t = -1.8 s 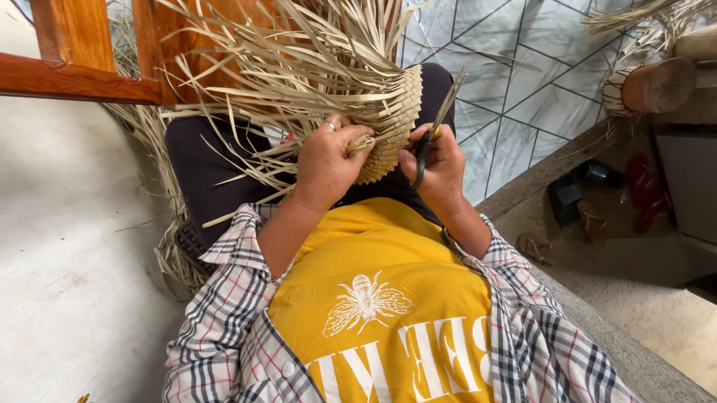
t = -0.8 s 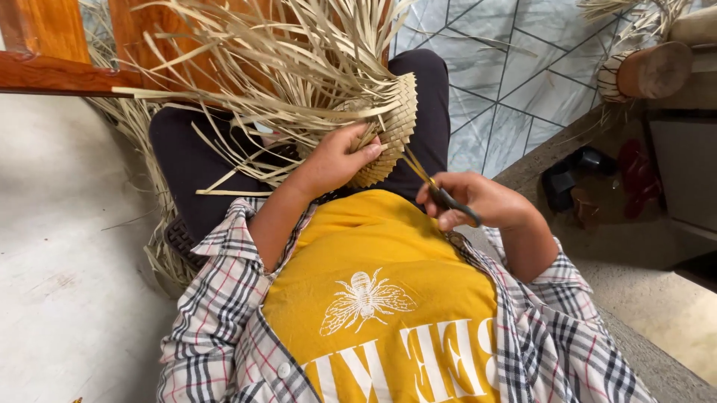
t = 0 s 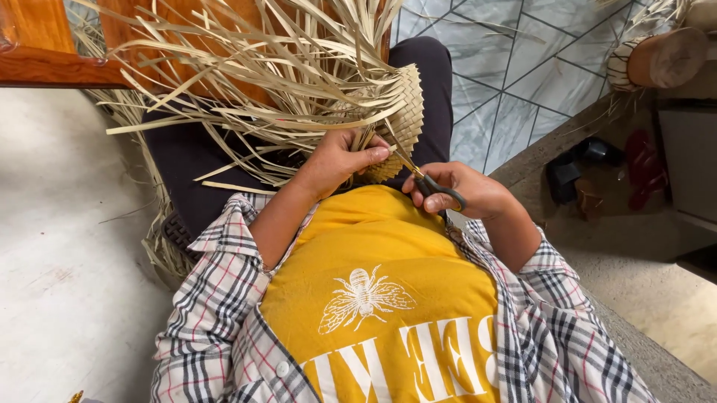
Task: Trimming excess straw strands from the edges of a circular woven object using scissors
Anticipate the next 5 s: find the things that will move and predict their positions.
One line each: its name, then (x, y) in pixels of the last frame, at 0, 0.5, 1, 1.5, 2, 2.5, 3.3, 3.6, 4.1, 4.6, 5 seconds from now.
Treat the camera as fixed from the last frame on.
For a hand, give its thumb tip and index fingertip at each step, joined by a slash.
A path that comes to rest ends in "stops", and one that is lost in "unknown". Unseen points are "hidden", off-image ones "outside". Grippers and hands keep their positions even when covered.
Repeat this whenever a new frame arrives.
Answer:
black and yellow scissors: (419, 175) (412, 169) (411, 167) (470, 159) (429, 101) (430, 102) (413, 123) (417, 128) (434, 180) (423, 172) (412, 163)
bunch of straw offcuts: (334, 146) (333, 147) (333, 146) (335, 157) (305, 163) (291, 160) stops
left hand: (385, 152)/(386, 151) (383, 156)/(384, 153) (383, 156)/(383, 153) (381, 161)/(382, 164) (350, 149)/(351, 153) (338, 143)/(360, 136) (380, 152)/(369, 169) (377, 153)/(378, 159) (378, 144)/(380, 152) (378, 150)/(379, 146) (377, 147)/(377, 145)
right hand: (424, 206)/(410, 189) (420, 198)/(405, 183) (418, 197)/(405, 184) (452, 199)/(456, 176) (390, 122)/(413, 102) (389, 121)/(414, 103) (385, 150)/(399, 125) (392, 156)/(408, 130) (442, 220)/(429, 195) (431, 210)/(415, 185) (422, 193)/(406, 176)

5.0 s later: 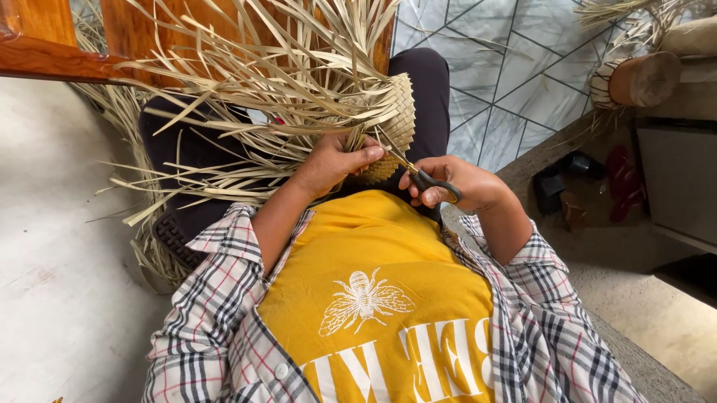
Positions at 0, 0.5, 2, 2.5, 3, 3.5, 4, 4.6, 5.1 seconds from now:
circular woven straw piece: (373, 119) (372, 120) (373, 115) (373, 111) (416, 98) (413, 104) (397, 107) stops
black and yellow scissors: (413, 170) (405, 167) (422, 114) (421, 120) (418, 146) (453, 122) (442, 127) (442, 123) (441, 118)
bunch of straw offcuts: (298, 166) (294, 167) (293, 167) (300, 164) (312, 154) (307, 146) (298, 145) (284, 143) (290, 144)
left hand: (380, 153)/(379, 151) (378, 157)/(377, 151) (358, 154)/(363, 140) (364, 156)/(364, 144) (384, 154)/(367, 153) (378, 139)/(394, 125) (366, 151)/(382, 130) (344, 146)/(362, 143) (363, 165)/(369, 150)
right hand: (423, 200)/(406, 183) (414, 195)/(398, 181) (387, 138)/(409, 113) (389, 142)/(408, 118) (388, 151)/(410, 137) (411, 146)/(431, 125) (400, 155)/(422, 134) (401, 152)/(421, 127) (399, 148)/(421, 127)

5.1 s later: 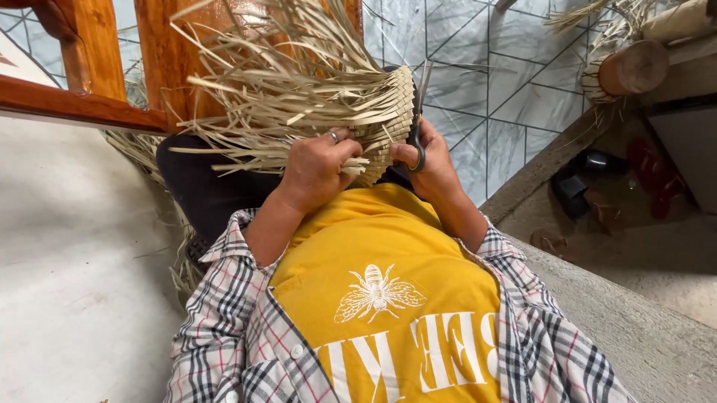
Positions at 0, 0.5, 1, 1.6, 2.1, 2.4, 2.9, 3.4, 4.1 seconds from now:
black and yellow scissors: (417, 119) (405, 131) (433, 192) (419, 187) (414, 190) (409, 182) (399, 180) (391, 171) (407, 191)
bunch of straw offcuts: (287, 159) (303, 163) (314, 161) (308, 164) (310, 159) (312, 154) (311, 153) (306, 153) (306, 156)
left hand: (355, 172)/(357, 156) (370, 158)/(364, 163) (376, 156)/(374, 158) (362, 167)/(376, 144) (363, 148)/(363, 158) (365, 151)/(364, 156) (361, 151)/(359, 153) (359, 149)/(356, 152) (356, 152)/(354, 157)
right hand: (383, 150)/(400, 130) (381, 159)/(392, 140) (435, 231)/(426, 208) (420, 223)/(412, 199) (420, 230)/(407, 202) (412, 217)/(401, 193) (399, 212)/(391, 192) (390, 204)/(386, 185) (410, 232)/(403, 204)

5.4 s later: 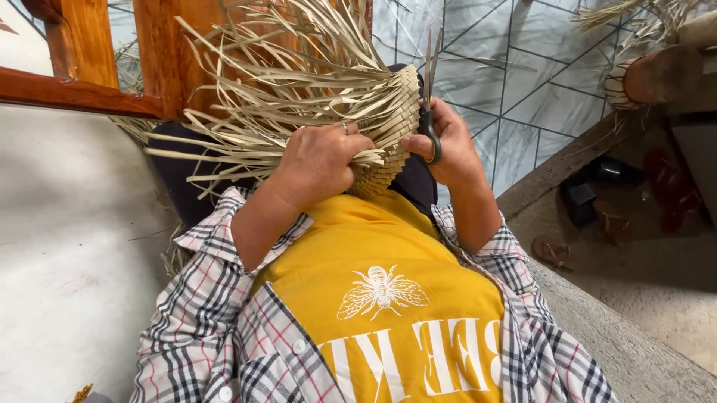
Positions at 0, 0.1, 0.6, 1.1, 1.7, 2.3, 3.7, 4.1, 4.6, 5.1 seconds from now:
circular woven straw piece: (381, 118) (379, 116) (373, 113) (370, 118) (359, 117) (356, 119) (356, 123) (350, 115) (367, 112) (364, 111)
black and yellow scissors: (427, 106) (425, 105) (419, 110) (410, 122) (421, 192) (399, 176) (410, 187) (394, 110) (412, 123) (400, 123)
bunch of straw offcuts: (287, 157) (286, 155) (294, 162) (305, 160) (302, 160) (295, 164) (295, 171) (292, 176) (268, 164) (269, 156)
left hand: (339, 156)/(365, 152) (341, 164)/(355, 158) (363, 164)/(356, 155) (375, 161)/(375, 158) (366, 153)/(364, 150) (363, 167)/(362, 161) (362, 177)/(361, 174) (365, 183)/(364, 189) (341, 156)/(353, 133) (332, 144)/(350, 137)
right hand: (393, 139)/(408, 106) (392, 138)/(406, 107) (386, 138)/(400, 111) (384, 155)/(393, 125) (431, 229)/(413, 205) (416, 204)/(400, 194) (420, 227)/(417, 208) (366, 149)/(384, 113) (370, 139)/(395, 120) (362, 145)/(385, 125)

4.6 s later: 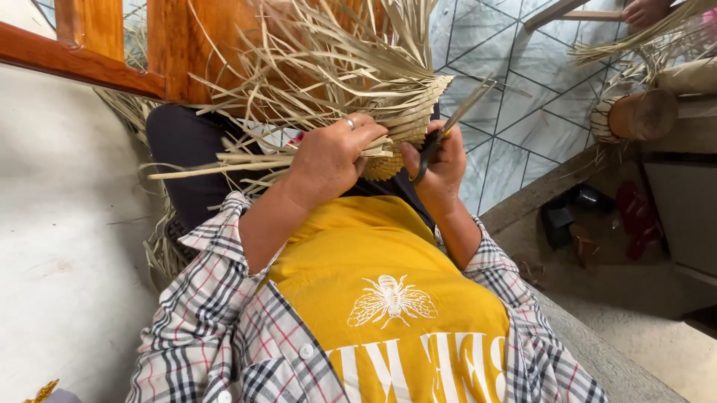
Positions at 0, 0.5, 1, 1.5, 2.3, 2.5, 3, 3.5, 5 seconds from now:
circular woven straw piece: (399, 116) (394, 115) (382, 108) (380, 111) (388, 110) (387, 109) (379, 108) (386, 114) (384, 119)
black and yellow scissors: (441, 132) (429, 131) (412, 132) (412, 133) (418, 120) (417, 120) (406, 124) (426, 165) (405, 173)
bunch of straw offcuts: (294, 159) (293, 151) (286, 162) (286, 181) (290, 123) (285, 126) (296, 145) (306, 147) (310, 153)
left hand: (366, 158)/(384, 136) (357, 145)/(377, 140) (361, 165)/(356, 150) (354, 175)/(348, 166) (353, 129)/(361, 134) (352, 141)/(362, 129) (382, 141)/(365, 152) (385, 141)/(371, 145) (379, 162)/(374, 155)
right hand: (398, 143)/(425, 128) (389, 149)/(413, 131) (380, 152)/(396, 138) (376, 153)/(395, 138) (387, 143)/(402, 126) (390, 147)/(401, 127) (377, 143)/(391, 129) (407, 207)/(412, 169) (411, 204)/(397, 186)

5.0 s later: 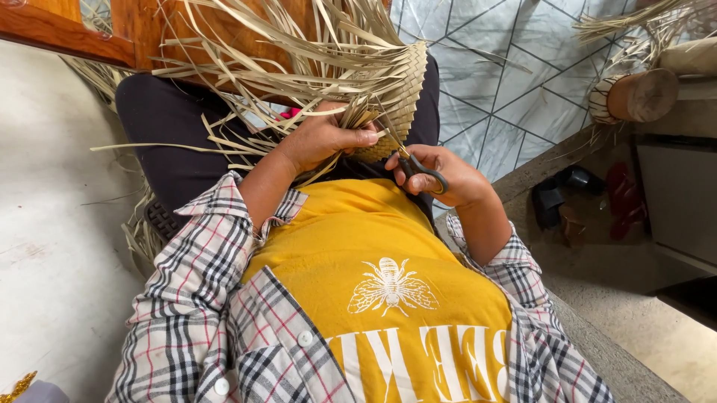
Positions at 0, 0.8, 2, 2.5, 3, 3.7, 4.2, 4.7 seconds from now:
circular woven straw piece: (383, 92) (381, 91) (381, 85) (382, 84) (377, 89) (376, 85) (377, 82) (371, 74)
black and yellow scissors: (403, 151) (401, 150) (431, 74) (426, 79) (415, 86) (404, 99) (410, 94) (400, 90)
bunch of straw offcuts: (303, 128) (301, 129) (271, 128) (286, 130) (277, 143) (284, 145) (280, 135) (278, 141)
left hand: (377, 139)/(372, 131) (377, 141)/(372, 132) (353, 93)/(351, 89) (366, 119)/(365, 109) (367, 114)/(359, 137) (375, 119)/(377, 105) (362, 127)/(368, 106) (351, 109)/(359, 107)
right hand: (409, 185)/(394, 165) (409, 178)/(390, 163) (386, 101)/(411, 78) (384, 109)/(407, 93) (381, 117)/(397, 97) (387, 127)/(399, 99) (386, 123)/(400, 99) (374, 128)/(388, 96)

